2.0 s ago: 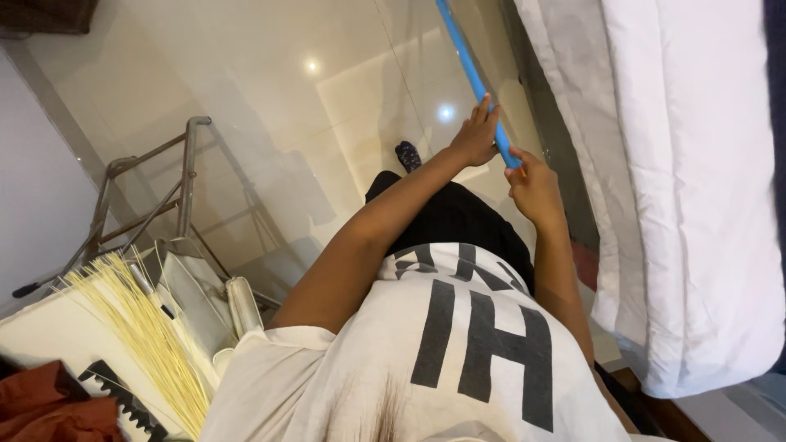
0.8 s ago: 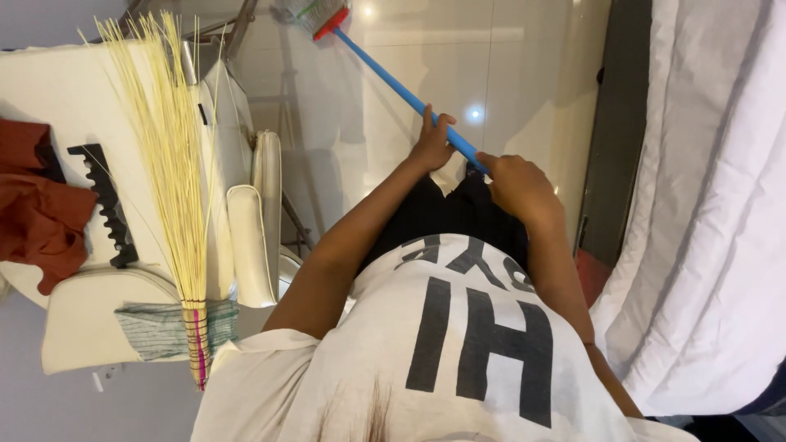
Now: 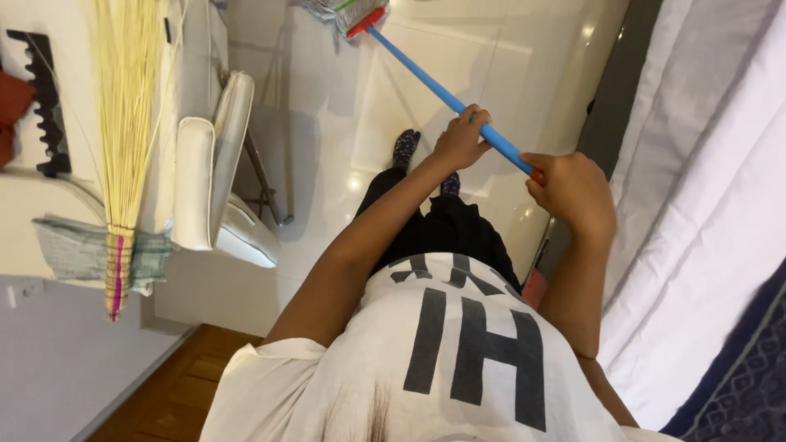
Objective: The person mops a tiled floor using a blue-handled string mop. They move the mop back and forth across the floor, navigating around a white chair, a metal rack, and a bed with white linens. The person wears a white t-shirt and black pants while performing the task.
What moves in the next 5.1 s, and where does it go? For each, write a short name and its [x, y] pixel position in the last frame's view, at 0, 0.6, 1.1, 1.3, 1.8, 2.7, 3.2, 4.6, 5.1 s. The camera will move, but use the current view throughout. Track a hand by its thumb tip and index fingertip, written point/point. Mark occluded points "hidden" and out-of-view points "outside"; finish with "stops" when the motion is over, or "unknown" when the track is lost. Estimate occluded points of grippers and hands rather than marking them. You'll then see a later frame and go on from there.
blue-handled string mop: [415, 69] [331, 57] [266, 34] [280, 32] [353, 91] [560, 224] [358, 184] [355, 235] [503, 286]
left hand: [489, 143]/[487, 127] [428, 144]/[429, 126] [344, 118]/[342, 80] [375, 114]/[372, 80] [455, 140]/[445, 116] [576, 279]/[582, 274] [431, 217]/[434, 205] [427, 260]/[426, 256] [519, 318]/[526, 313]
right hand: [532, 186]/[528, 163] [453, 157]/[438, 141] [356, 110]/[347, 94] [393, 119]/[387, 104] [468, 161]/[471, 191] [660, 362]/[626, 385] [468, 253]/[470, 283] [470, 350]/[468, 375] outside

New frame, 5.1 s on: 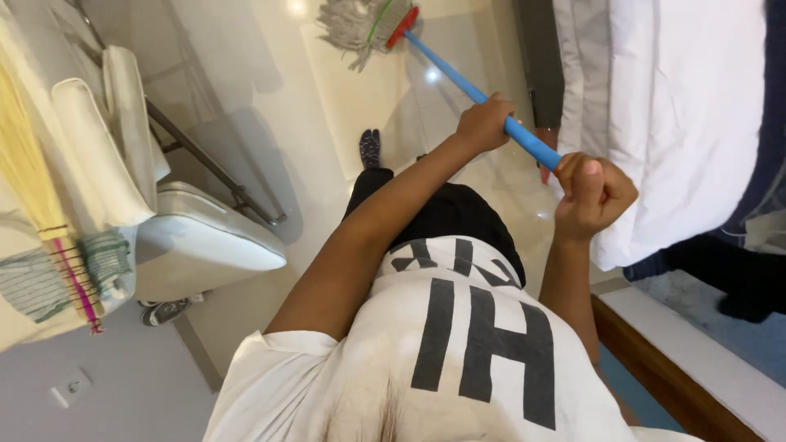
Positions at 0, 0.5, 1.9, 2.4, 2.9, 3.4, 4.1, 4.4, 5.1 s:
blue-handled string mop: [445, 69] [507, 74] [522, 98] [525, 109] [404, 133] [333, 175] [533, 138] [510, 155] [298, 254]
left hand: [506, 130]/[511, 120] [548, 140]/[551, 130] [572, 136]/[582, 127] [557, 157]/[565, 155] [468, 151]/[470, 139] [416, 162]/[387, 150] [581, 180]/[579, 171] [553, 189]/[554, 178] [377, 238]/[370, 232]
right hand: [592, 163]/[581, 200] [637, 166]/[618, 206] [627, 186]/[629, 177] [620, 211]/[620, 202] [524, 202]/[514, 196] [450, 197]/[440, 198] [626, 262]/[626, 249] [599, 262]/[592, 258] [403, 321]/[392, 316]

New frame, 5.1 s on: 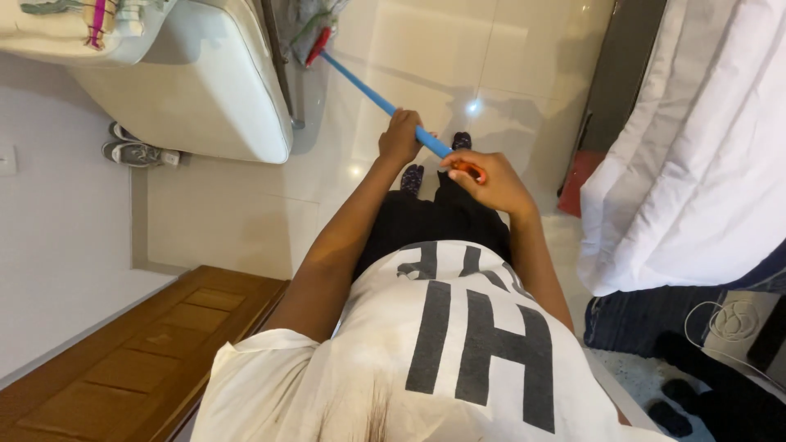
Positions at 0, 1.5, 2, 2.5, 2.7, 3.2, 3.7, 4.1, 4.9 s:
blue-handled string mop: [360, 85] [579, 190] [443, 181] [456, 186] [520, 189] [558, 216] [402, 208] [384, 212] [553, 263]
left hand: [423, 139]/[420, 130] [613, 243]/[615, 235] [484, 200]/[483, 191] [524, 208]/[518, 191] [602, 235]/[590, 212] [614, 268]/[608, 260] [453, 239]/[453, 229] [426, 252]/[427, 239] [547, 302]/[555, 300]
right hand: [455, 175]/[446, 166] [695, 323]/[694, 310] [544, 269]/[540, 264] [601, 266]/[592, 259] [687, 321]/[685, 307] [676, 357]/[669, 349] [497, 325]/[492, 317] [448, 328]/[443, 314] [576, 418]/[578, 404]

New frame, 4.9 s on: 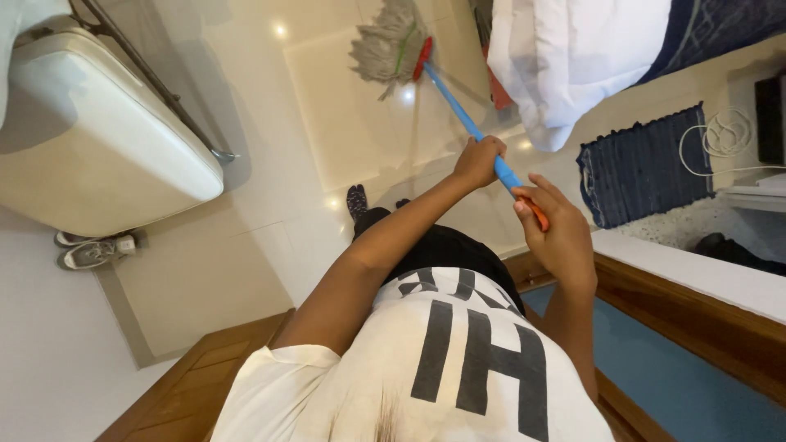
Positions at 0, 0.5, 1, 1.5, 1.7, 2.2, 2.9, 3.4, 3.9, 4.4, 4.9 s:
blue-handled string mop: [452, 102] [448, 123] [299, 180] [427, 143] [449, 140] [329, 196] [190, 268] [310, 206] [417, 133] [431, 87] [496, 130]
left hand: [495, 167]/[499, 159] [504, 173]/[502, 169] [379, 184]/[377, 179] [530, 174]/[510, 168] [533, 179]/[527, 176] [441, 186]/[433, 188] [305, 225]/[288, 226] [419, 230]/[402, 222] [454, 211]/[458, 184] [461, 198]/[466, 167] [503, 212]/[517, 163]
right hand: [518, 204]/[515, 193] [535, 206]/[528, 200] [421, 212]/[408, 208] [575, 188]/[563, 187] [598, 201]/[576, 201] [485, 178]/[477, 185] [269, 242]/[267, 246] [424, 236]/[409, 240] [471, 259]/[464, 252] [471, 185]/[472, 175] [586, 242]/[577, 230]

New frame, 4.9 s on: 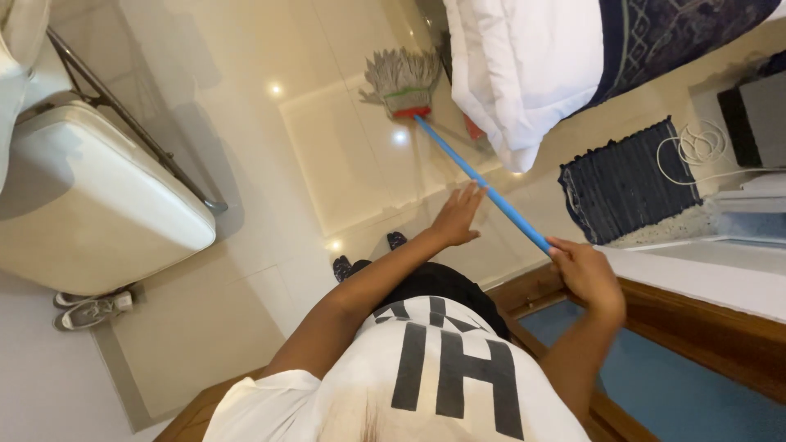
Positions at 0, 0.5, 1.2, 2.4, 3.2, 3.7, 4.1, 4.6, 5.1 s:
blue-handled string mop: [457, 158] [455, 186] [324, 186] [233, 172] [320, 166] [352, 160] [285, 188] [270, 225] [287, 231]
left hand: [477, 234]/[483, 187] [507, 228]/[502, 209] [416, 203]/[408, 184] [325, 217]/[312, 192] [373, 204]/[363, 181] [370, 213]/[376, 200] [345, 215]/[339, 204] [361, 212]/[343, 205] [370, 197]/[359, 191]
right hand: [551, 254]/[544, 243] [562, 268]/[564, 252] [439, 213]/[435, 199] [329, 212]/[325, 198] [365, 237]/[367, 243] [361, 251]/[373, 259] [368, 222]/[372, 216] [384, 224]/[375, 211] [385, 199]/[381, 186]

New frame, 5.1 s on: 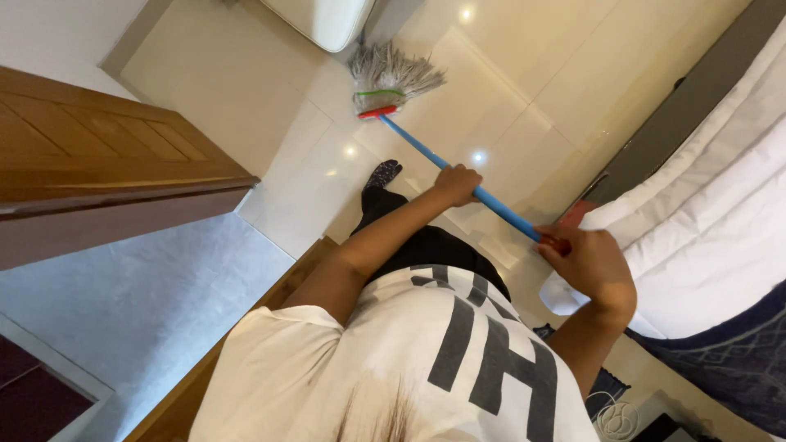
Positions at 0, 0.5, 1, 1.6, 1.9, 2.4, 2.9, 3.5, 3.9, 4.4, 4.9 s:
blue-handled string mop: [422, 149] [413, 138] [517, 100] [517, 82] [537, 18] [543, 103] [571, 105] [649, 123] [679, 121] [682, 159] [681, 131]
left hand: [477, 200]/[476, 186] [465, 192]/[473, 173] [503, 167]/[520, 143] [472, 187]/[503, 164] [437, 141]/[459, 113] [470, 189]/[520, 177] [490, 195]/[524, 183] [565, 213]/[603, 211] [603, 198]/[635, 189] [597, 245]/[605, 235] [657, 230]/[666, 210]
right hand: [538, 248]/[542, 234] [532, 233]/[534, 225] [516, 207]/[517, 204] [492, 180]/[502, 167] [529, 95]/[545, 92] [502, 231]/[513, 227] [506, 188]/[508, 190] [609, 222]/[608, 220] [634, 198]/[635, 201] [656, 272]/[654, 258] [774, 245]/[745, 239]

